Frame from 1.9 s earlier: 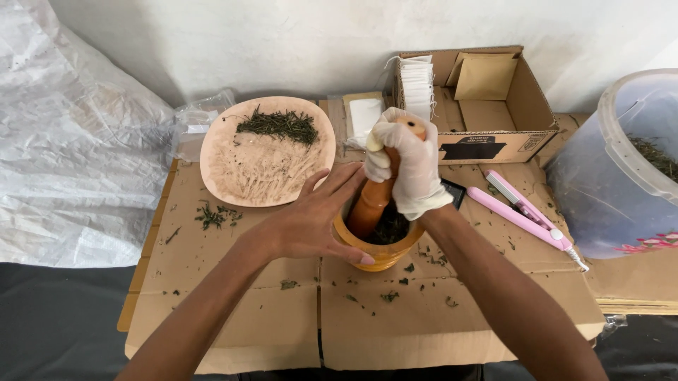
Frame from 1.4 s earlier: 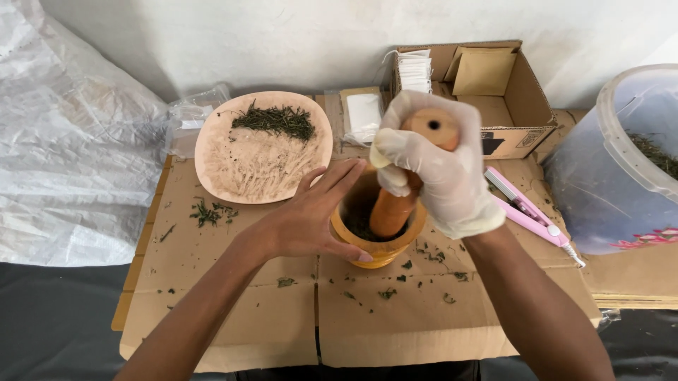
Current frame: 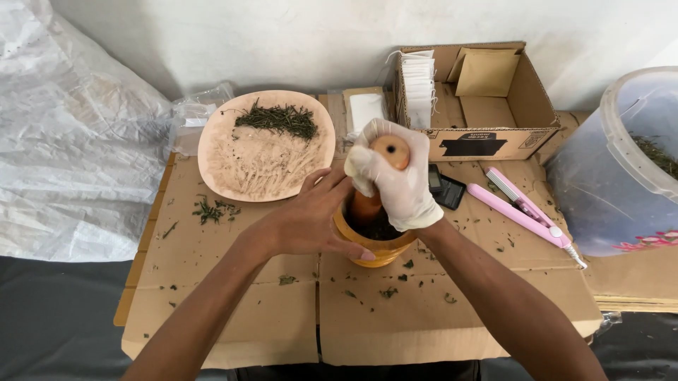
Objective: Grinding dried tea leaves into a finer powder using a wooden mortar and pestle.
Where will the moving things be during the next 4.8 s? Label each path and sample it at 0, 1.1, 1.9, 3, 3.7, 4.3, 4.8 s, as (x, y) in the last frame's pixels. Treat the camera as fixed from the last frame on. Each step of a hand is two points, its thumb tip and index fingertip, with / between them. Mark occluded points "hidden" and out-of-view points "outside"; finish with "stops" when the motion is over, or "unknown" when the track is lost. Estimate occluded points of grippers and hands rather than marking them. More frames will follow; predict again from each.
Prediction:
wooden pestle: (376, 185) (382, 192) (377, 188) (401, 201) (412, 201) (395, 196) (414, 196)
left hand: (375, 267)/(376, 168) (376, 267)/(374, 162) (375, 268)/(372, 163) (381, 270)/(359, 171) (377, 276)/(372, 158) stops
right hand: (344, 146)/(350, 162) (359, 156)/(362, 173) (355, 147)/(358, 164) (367, 165)/(374, 180) (405, 149)/(399, 172) (394, 147)/(395, 170) (399, 148)/(401, 165)

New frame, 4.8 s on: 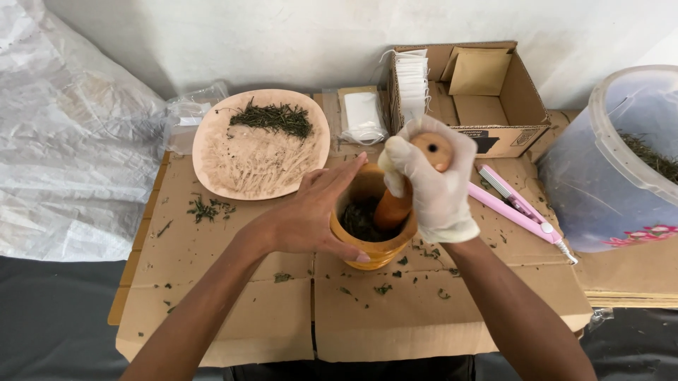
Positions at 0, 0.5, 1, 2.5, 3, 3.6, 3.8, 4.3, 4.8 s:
wooden pestle: (407, 190) (382, 187) (373, 182) (387, 168) (371, 197) (376, 175) (366, 186) (379, 192) (387, 201)
left hand: (369, 258)/(365, 154) (368, 259)/(363, 154) (372, 270)/(369, 164) (369, 268)/(366, 159) (367, 266)/(369, 180) (364, 268)/(362, 173) (366, 268)/(369, 176) (368, 272)/(371, 173) (369, 271)/(366, 166)
right hand: (392, 144)/(395, 160) (378, 133)/(381, 156) (341, 138)/(347, 155) (388, 101)/(385, 112) (334, 176)/(338, 172) (361, 119)/(361, 134) (340, 149)/(346, 156) (347, 152)/(354, 155) (359, 168)/(370, 181)

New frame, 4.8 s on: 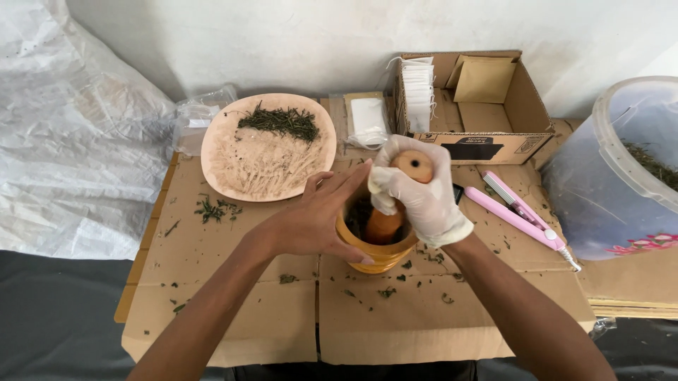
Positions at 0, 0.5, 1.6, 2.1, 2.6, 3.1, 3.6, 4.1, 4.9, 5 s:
wooden pestle: (394, 203) (379, 173) (403, 206) (370, 170) (377, 213) (374, 183) (403, 183) (378, 198) (386, 191) (397, 187)
right hand: (367, 171)/(378, 183) (358, 124)/(360, 128) (367, 179)/(371, 184) (342, 125)/(347, 132) (337, 203)/(345, 194) (345, 146)/(353, 154) (370, 141)/(379, 151) (340, 176)/(352, 180) (369, 146)/(374, 155) (377, 146)/(382, 156)

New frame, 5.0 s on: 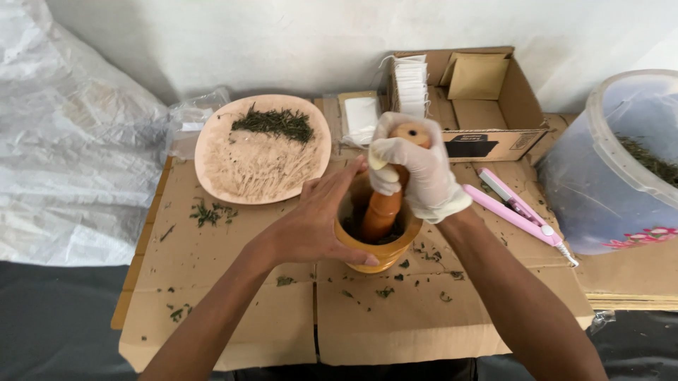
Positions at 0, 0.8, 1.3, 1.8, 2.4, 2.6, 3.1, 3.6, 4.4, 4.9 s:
wooden pestle: (390, 188) (393, 200) (392, 207) (400, 200) (382, 197) (388, 206) (383, 192) (376, 194) (372, 184) (404, 193)
right hand: (368, 148)/(374, 158) (373, 156)/(378, 167) (372, 167)/(375, 178) (376, 152)/(382, 163) (353, 154)/(360, 167) (366, 158)/(370, 172) (363, 141)/(368, 158) (361, 138)/(362, 156) (353, 127)/(354, 138) (387, 139)/(387, 156)

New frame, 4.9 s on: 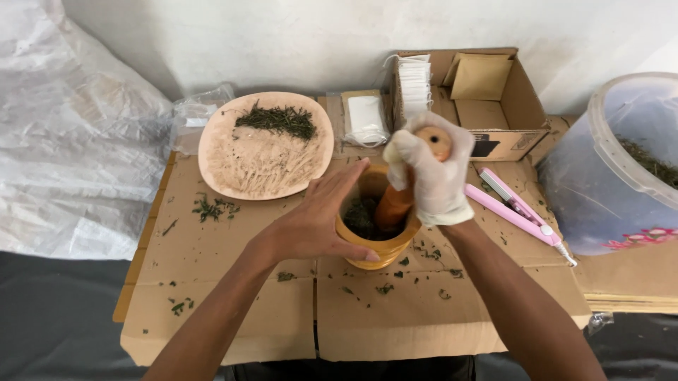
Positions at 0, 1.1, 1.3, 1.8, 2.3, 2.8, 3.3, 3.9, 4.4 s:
wooden pestle: (407, 188) (376, 187) (391, 199) (373, 183) (401, 191) (408, 199) (374, 192) (400, 187) (392, 185)
right hand: (391, 135)/(391, 152) (357, 136)/(355, 157) (360, 155)/(362, 172) (360, 127)/(359, 145) (374, 146)/(376, 164) (385, 161)/(387, 179) (348, 141)/(353, 155) (374, 138)/(379, 154) (372, 135)/(372, 154)

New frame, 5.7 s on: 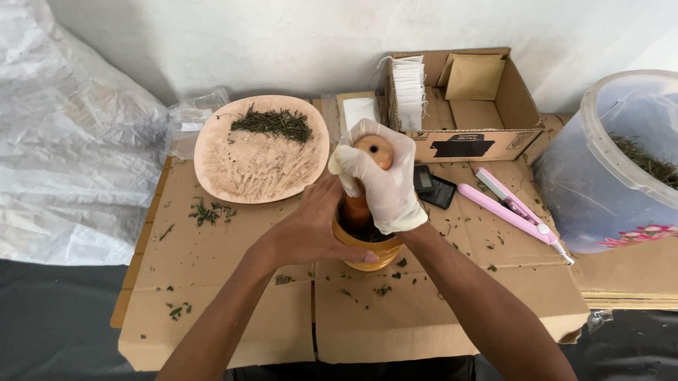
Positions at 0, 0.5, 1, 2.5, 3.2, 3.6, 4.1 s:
wooden pestle: (363, 188) (370, 194) (385, 193) (375, 188) (377, 183) (380, 194) (356, 181)
left hand: (380, 267)/(367, 171) (387, 268)/(363, 163) (374, 276)/(362, 161) (380, 272)/(352, 168) (378, 267)/(350, 168) (382, 265)/(349, 164) (380, 267)/(347, 173)
right hand: (336, 150)/(336, 161) (351, 150)/(349, 169) (359, 140)/(360, 156) (338, 154)/(344, 169) (348, 134)/(354, 148) (368, 140)/(362, 163) (324, 120)/(327, 139)

